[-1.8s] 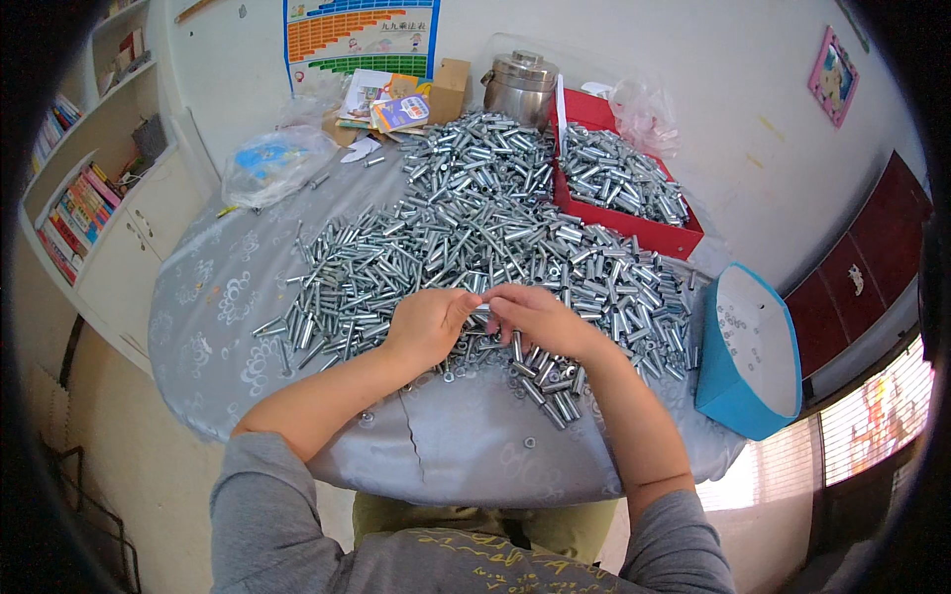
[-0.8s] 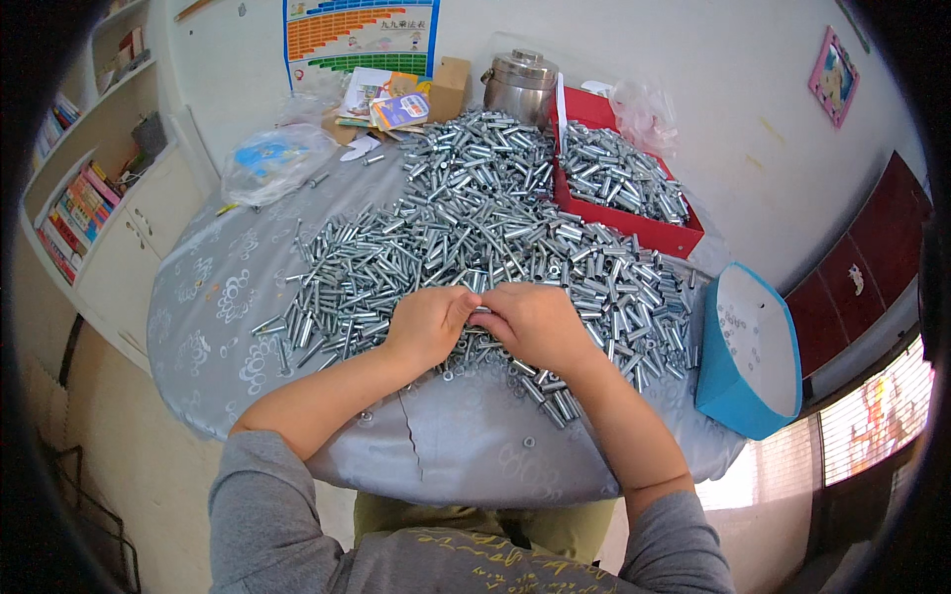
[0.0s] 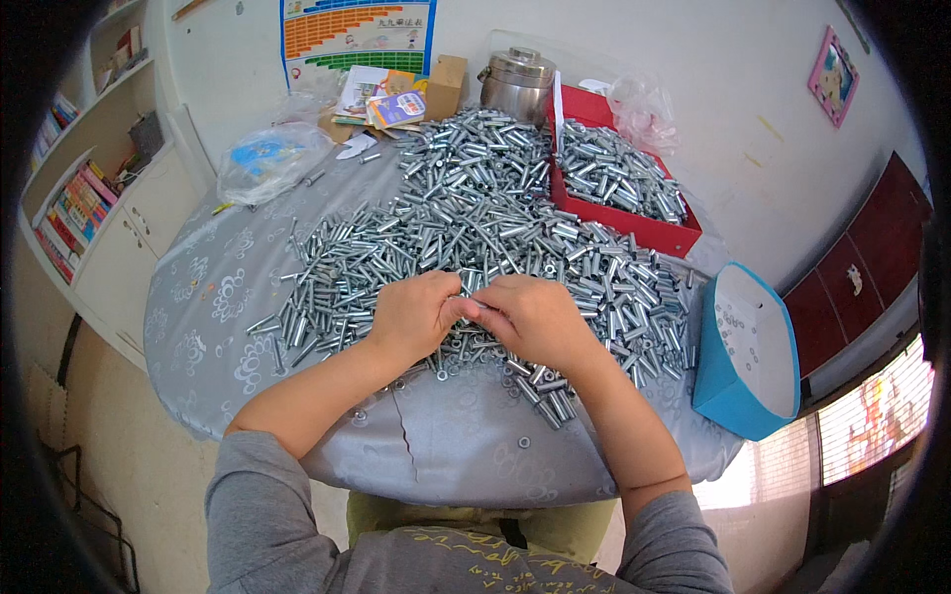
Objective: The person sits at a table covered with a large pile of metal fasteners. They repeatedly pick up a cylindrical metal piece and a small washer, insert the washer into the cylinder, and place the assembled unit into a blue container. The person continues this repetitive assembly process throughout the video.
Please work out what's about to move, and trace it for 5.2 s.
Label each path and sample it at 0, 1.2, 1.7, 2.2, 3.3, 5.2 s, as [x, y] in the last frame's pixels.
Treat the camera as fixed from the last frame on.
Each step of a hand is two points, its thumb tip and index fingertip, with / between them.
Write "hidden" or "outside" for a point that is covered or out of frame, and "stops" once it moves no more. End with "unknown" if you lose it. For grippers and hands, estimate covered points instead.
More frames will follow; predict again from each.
left hand: [481, 303]/[448, 301] [483, 306]/[446, 295] [465, 275]/[432, 276] [486, 312]/[459, 287] [500, 347]/[484, 336] [583, 141]/[568, 142]
right hand: [473, 315]/[485, 309] [479, 319]/[488, 310] [503, 308]/[509, 297] [623, 235]/[634, 224] [613, 180]/[619, 179] [587, 179]/[578, 202]

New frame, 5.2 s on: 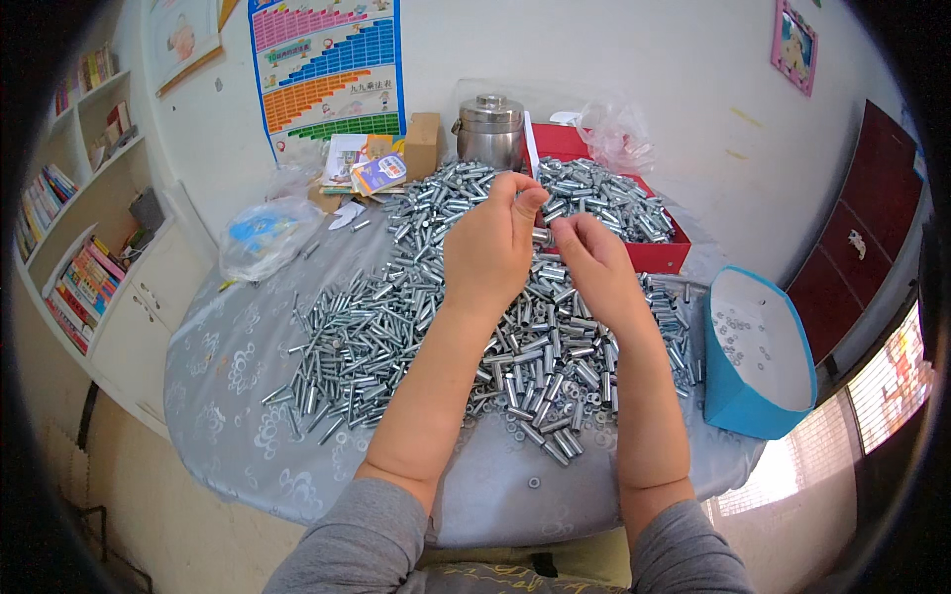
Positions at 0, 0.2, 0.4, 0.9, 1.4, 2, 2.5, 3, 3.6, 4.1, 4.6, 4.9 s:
handful of silver anchor bolts: [541, 235] [548, 222] [550, 227] [546, 237] [548, 234] [545, 246] [544, 251] [542, 248] [540, 258] [536, 262] [532, 253] [532, 262]
left hand: [541, 191]/[530, 193] [547, 189]/[539, 191] [552, 195]/[541, 195] [534, 183]/[537, 196] [545, 195]/[544, 205] [541, 191]/[536, 198] [539, 196]/[537, 202] [536, 199]/[532, 206] [539, 208]/[531, 216] [534, 213]/[526, 220] [525, 210]/[515, 218] [536, 210]/[526, 220]
right hand: [554, 226]/[551, 248] [558, 219]/[548, 265] [559, 216]/[546, 251] [569, 223]/[544, 231] [565, 222]/[545, 224] [559, 238]/[541, 243] [557, 233]/[541, 235] [557, 231]/[531, 242] [551, 240]/[531, 245] [545, 244]/[528, 251] [553, 245]/[565, 240] [530, 246]/[523, 253]

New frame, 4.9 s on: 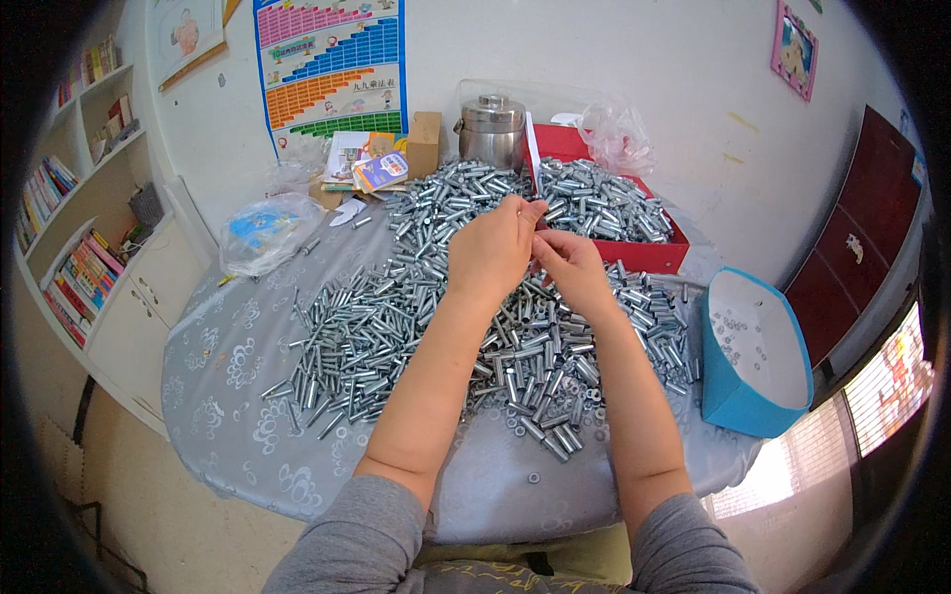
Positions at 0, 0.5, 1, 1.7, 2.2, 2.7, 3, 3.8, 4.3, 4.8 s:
silver sleeve anchor bolt: hidden [559, 235] [607, 231] hidden hidden hidden hidden hidden hidden hidden
left hand: [537, 206]/[526, 216] [501, 198]/[480, 210] [387, 156]/[439, 167] [495, 210]/[447, 197] [512, 222]/[472, 236] [569, 202]/[544, 213] [563, 206]/[533, 187] [557, 204]/[528, 183] [556, 203]/[532, 185] [553, 201]/[522, 188]
right hand: [529, 242]/[522, 250] [571, 241]/[572, 238] [598, 234]/[606, 220] [604, 228]/[612, 220] [579, 233]/[589, 227] [530, 229]/[523, 219] [531, 231]/[523, 224] [529, 236]/[525, 229] [540, 229]/[528, 229] [536, 224]/[522, 232]

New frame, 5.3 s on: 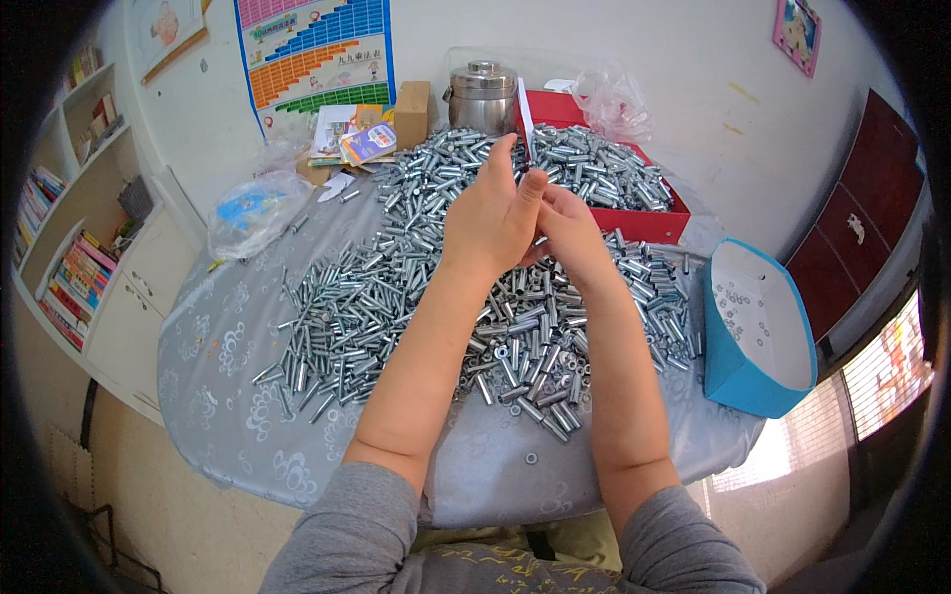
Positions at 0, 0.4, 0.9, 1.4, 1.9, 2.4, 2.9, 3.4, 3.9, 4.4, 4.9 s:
handful of silver anchor bolts: [538, 238] hidden hidden hidden hidden hidden hidden [497, 174] [476, 263] [462, 353] [487, 376]
silver sleeve anchor bolt: hidden [546, 237] [550, 227] [553, 217] [583, 195] hidden hidden hidden hidden hidden hidden
left hand: [544, 169]/[507, 146] [523, 162]/[485, 146] [553, 179]/[512, 152] [540, 180]/[486, 177] [514, 178]/[473, 198] [527, 184]/[488, 199] [525, 166]/[531, 197] [455, 174]/[519, 183] [468, 284]/[460, 261] [480, 389]/[449, 346] [511, 423]/[460, 369]
right hand: [522, 186]/[511, 199] [548, 203]/[546, 197] [516, 209]/[509, 215] [568, 218]/[562, 203] [589, 195]/[583, 184] [568, 206]/[568, 193] [524, 185]/[531, 183] [525, 201]/[509, 180] [493, 234]/[504, 262] [465, 344]/[466, 342] [488, 370]/[488, 368]

